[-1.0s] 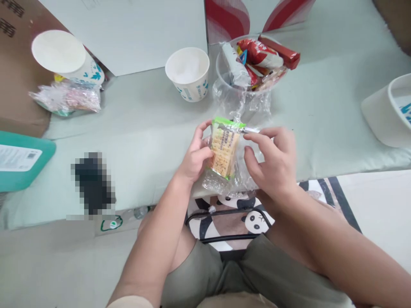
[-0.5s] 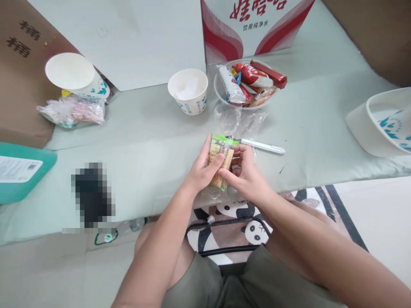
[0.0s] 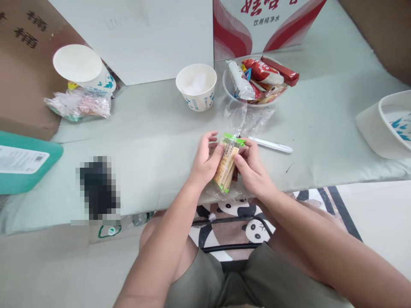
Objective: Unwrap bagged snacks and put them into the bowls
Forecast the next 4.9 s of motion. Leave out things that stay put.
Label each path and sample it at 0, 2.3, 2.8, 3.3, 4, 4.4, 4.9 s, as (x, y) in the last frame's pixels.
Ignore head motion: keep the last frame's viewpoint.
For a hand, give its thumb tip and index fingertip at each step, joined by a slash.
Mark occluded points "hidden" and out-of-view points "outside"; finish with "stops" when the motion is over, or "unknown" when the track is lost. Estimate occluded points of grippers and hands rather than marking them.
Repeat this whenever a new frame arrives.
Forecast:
green-edged cracker packets: (227, 163) hidden hidden (260, 75) stops
clear plastic bag: (236, 141) (210, 163) (211, 164) (211, 162) (212, 163) (209, 164) (210, 167)
left hand: (223, 143)/(219, 137) (166, 138)/(164, 144) (166, 138)/(164, 145) (169, 138)/(166, 144) (170, 138)/(166, 145) (167, 140)/(164, 145) (162, 138)/(160, 143)

